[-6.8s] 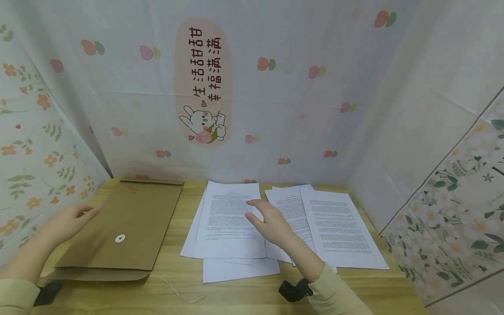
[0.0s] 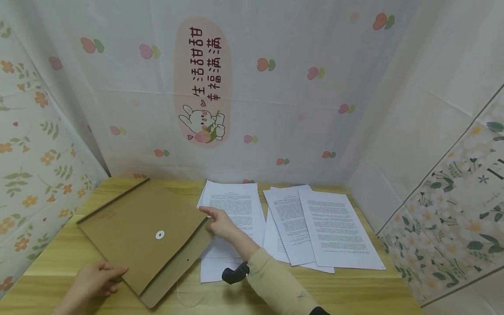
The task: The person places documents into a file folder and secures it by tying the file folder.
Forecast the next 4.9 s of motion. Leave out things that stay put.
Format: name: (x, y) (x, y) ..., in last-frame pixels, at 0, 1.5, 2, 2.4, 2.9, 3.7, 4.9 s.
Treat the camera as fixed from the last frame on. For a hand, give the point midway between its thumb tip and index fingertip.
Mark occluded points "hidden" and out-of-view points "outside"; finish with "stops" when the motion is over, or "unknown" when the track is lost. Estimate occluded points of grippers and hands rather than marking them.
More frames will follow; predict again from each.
left hand: (125, 274) (147, 257) (164, 257) (167, 262) (158, 256) (163, 258) (178, 254)
right hand: (205, 219) (201, 221) (197, 232) (195, 242) (196, 243) (191, 242) (204, 234)

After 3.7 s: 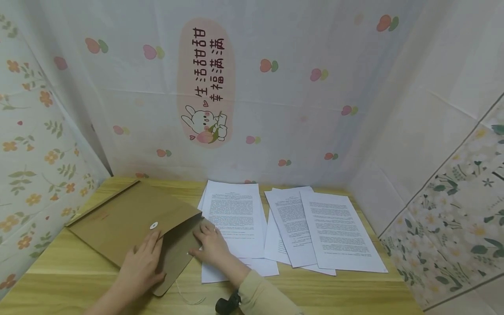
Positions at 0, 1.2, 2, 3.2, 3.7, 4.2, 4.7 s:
stack of printed white documents: (232, 220) (232, 220) (232, 220) (232, 219) (233, 218) (236, 220) (241, 212)
left hand: (164, 258) (180, 254) (197, 203) (208, 195) (208, 196) (215, 199) (219, 187)
right hand: (193, 242) (206, 235) (265, 217) (266, 212) (266, 212) (265, 212) (274, 206)

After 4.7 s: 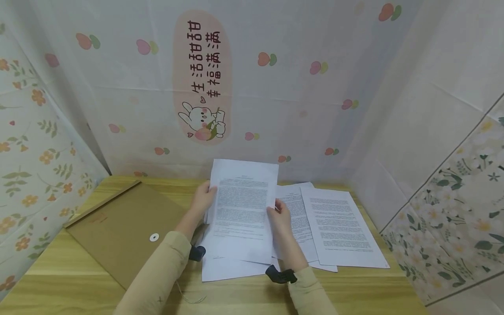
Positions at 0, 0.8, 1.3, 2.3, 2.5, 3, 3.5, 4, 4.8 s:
stack of printed white documents: (241, 210) (237, 191) (235, 183) (237, 209) (232, 217) (233, 220) (237, 228) (244, 231) (243, 240)
left hand: (218, 184) (209, 170) (202, 166) (189, 186) (192, 196) (190, 201) (179, 222) (173, 255) (168, 255)
right hand: (274, 203) (271, 209) (278, 209) (282, 222) (281, 225) (281, 229) (285, 233) (290, 235) (290, 243)

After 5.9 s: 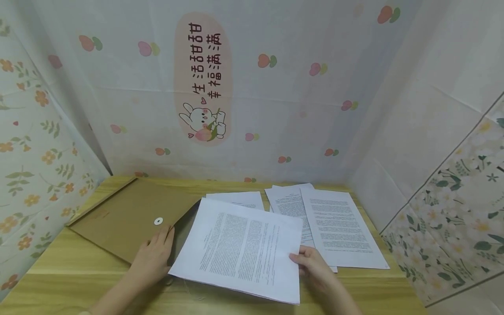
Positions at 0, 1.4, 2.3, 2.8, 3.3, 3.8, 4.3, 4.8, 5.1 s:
stack of printed white documents: (241, 249) (218, 251) (192, 248) (184, 242) (180, 239) (179, 236) (178, 233) (180, 229) (180, 228)
left hand: (175, 246) (169, 253) (166, 242) stops
right hand: (289, 256) (259, 256) (223, 256) (213, 240) (203, 232) (201, 229) (191, 230) stops

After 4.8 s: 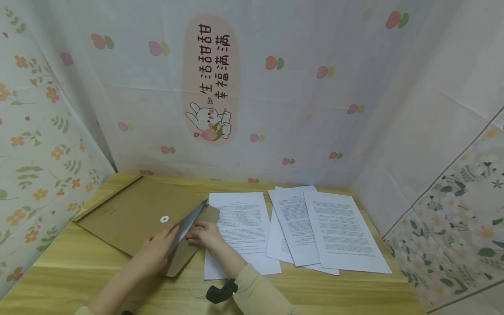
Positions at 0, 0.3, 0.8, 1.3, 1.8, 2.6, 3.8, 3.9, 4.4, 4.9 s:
printed white sheet: (240, 233) (240, 233) (240, 233) (240, 233) (240, 233) (241, 233) (243, 239) (244, 236) (246, 217) (254, 214)
left hand: (173, 242) (172, 241) (174, 242) (190, 236) (203, 239) (208, 239) (222, 242) (222, 240) (212, 224) (210, 221)
right hand: (194, 228) (197, 228) (217, 223) (247, 213) (263, 211) (270, 210) (267, 217) (268, 216) (270, 211) (276, 215)

